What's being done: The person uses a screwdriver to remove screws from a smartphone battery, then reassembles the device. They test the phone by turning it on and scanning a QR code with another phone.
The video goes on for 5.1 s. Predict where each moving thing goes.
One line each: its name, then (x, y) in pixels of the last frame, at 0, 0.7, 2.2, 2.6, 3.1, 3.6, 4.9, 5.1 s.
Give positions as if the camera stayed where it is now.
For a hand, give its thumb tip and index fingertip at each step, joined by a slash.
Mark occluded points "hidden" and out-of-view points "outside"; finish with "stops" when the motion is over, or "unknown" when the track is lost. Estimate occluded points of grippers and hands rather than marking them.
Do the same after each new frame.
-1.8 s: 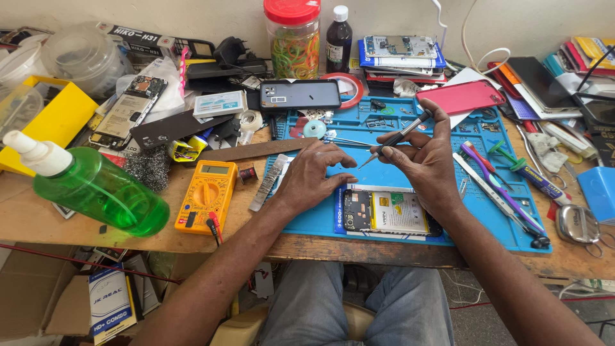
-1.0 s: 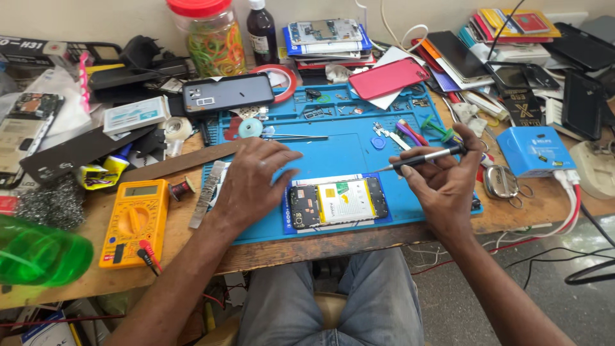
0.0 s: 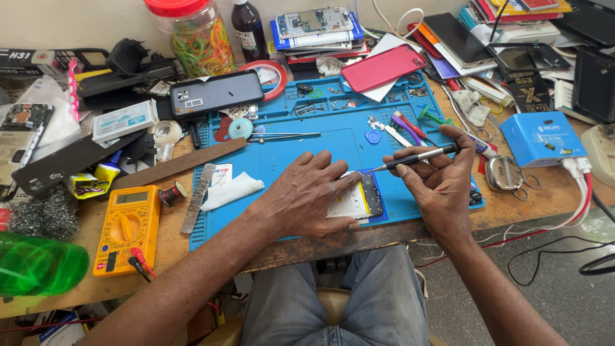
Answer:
black and silver precision screwdriver: (418, 158) (412, 159) (410, 160) (409, 160) (374, 145) (378, 148) (370, 148) (368, 146)
right hand: (400, 167)/(437, 131) (395, 168)/(430, 132) (396, 170)/(430, 131) (397, 171)/(431, 132) (362, 164)/(366, 117) (366, 154)/(375, 113) (357, 165)/(346, 122) (356, 163)/(347, 118)

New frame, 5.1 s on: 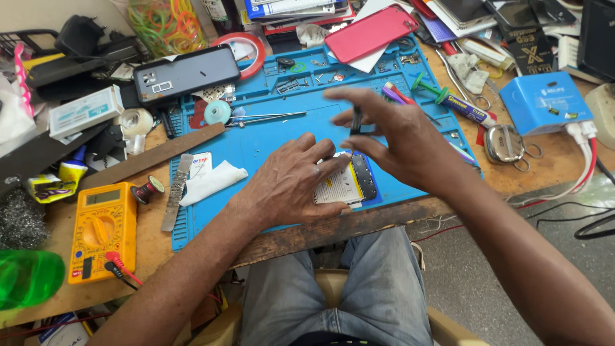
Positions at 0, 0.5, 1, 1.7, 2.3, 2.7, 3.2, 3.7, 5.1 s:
black and silver precision screwdriver: (356, 125) (387, 105) (276, 117) (331, 113) (432, 170) (430, 170) (428, 170) (430, 172) (390, 162)
left hand: (344, 215)/(345, 159) (343, 219)/(344, 159) (104, 76)/(139, 35) (236, 105)/(235, 78) (334, 225)/(343, 172) (336, 229)/(352, 173) (350, 242)/(364, 183) (346, 236)/(370, 189) (335, 223)/(340, 159)
right hand: (344, 145)/(330, 94) (378, 108)/(406, 52) (269, 123)/(272, 73) (325, 118)/(351, 63) (424, 169)/(469, 140) (421, 167)/(464, 135) (419, 166)/(462, 135) (423, 168)/(469, 140) (378, 181)/(380, 133)

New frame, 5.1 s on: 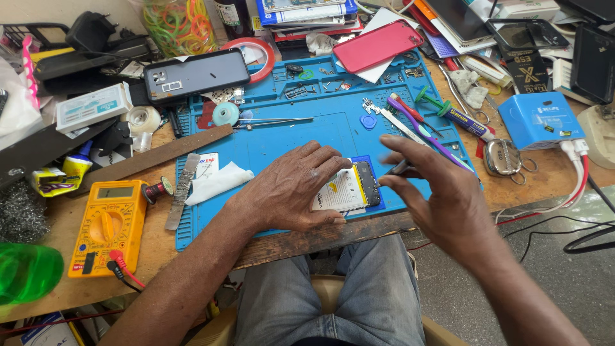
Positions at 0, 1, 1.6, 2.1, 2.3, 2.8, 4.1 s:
black and silver precision screwdriver: (399, 169) (403, 166) (409, 162) hidden hidden hidden hidden
opened smartphone with yellow-edged white battery: (333, 189) (333, 189) (333, 189) (331, 190) (333, 191) (337, 117) (334, 133)
left hand: (341, 227)/(348, 165) (337, 223)/(344, 169) (339, 225)/(346, 166) (302, 230)/(291, 174) (303, 225)/(292, 173) (336, 105)/(327, 85) (339, 121)/(333, 106)
right hand: (386, 187)/(391, 141) (384, 178)/(394, 133) (394, 170)/(427, 109) (377, 182)/(370, 155) (360, 189)/(346, 159) (361, 142)/(350, 133) (361, 114)/(353, 110)

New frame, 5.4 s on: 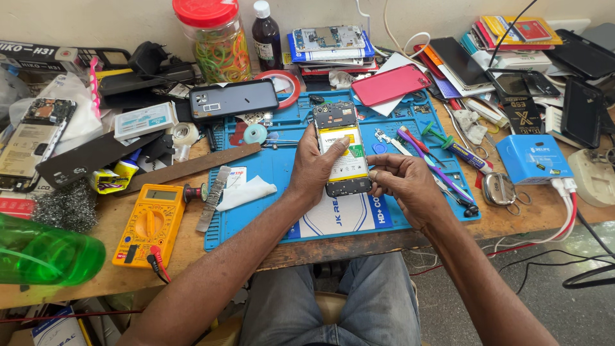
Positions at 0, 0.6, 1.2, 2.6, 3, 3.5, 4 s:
opened smartphone with yellow-edged white battery: (342, 149) (340, 144) (341, 143) (350, 149) (351, 150) (358, 147) (351, 152)
left hand: (346, 139)/(338, 130) (344, 136)/(336, 123) (347, 136)/(336, 122) (358, 144)/(347, 129) (358, 145)/(349, 129) (357, 141)/(352, 126) (337, 124)/(343, 121)
right hand: (371, 176)/(364, 164) (372, 176)/(363, 161) (374, 176)/(365, 163) (379, 188)/(368, 177) (377, 185)/(370, 172) (349, 192)/(377, 150) (339, 202)/(365, 151)

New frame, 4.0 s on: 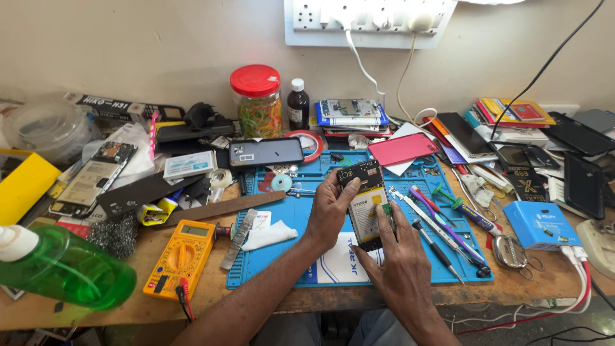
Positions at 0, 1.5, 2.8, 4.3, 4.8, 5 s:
black and silver precision screwdriver: (437, 250) (421, 189) (339, 216) (334, 218) stops
opened smartphone with yellow-edged white battery: (368, 205) (343, 256) stops
left hand: (357, 180)/(362, 178) (312, 279)/(310, 256) (296, 265)/(298, 250) (299, 271)/(303, 248) (306, 274)/(303, 248) (306, 275)/(303, 248)
right hand: (355, 250)/(381, 205) (430, 183)/(434, 169) (336, 225)/(362, 182) (331, 229)/(356, 184) stops

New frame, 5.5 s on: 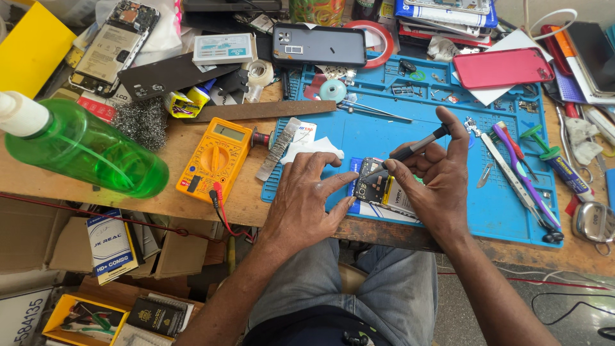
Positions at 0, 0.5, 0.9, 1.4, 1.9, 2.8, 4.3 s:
black and silver precision screwdriver: (406, 153) (386, 157) (383, 156) (378, 164) (379, 158) (384, 149) (543, 186)
left hand: (351, 204)/(354, 177) (362, 207)/(354, 140) (372, 208)/(360, 140) (368, 210)/(359, 136) (371, 207)/(364, 142) (362, 205)/(364, 152) (386, 213)/(389, 168)
right hand: (392, 165)/(440, 114) (379, 166)/(383, 130) (367, 169)/(370, 128) (371, 174)/(363, 127) (368, 176)/(358, 127) (372, 167)/(374, 116) (554, 178)/(614, 176)

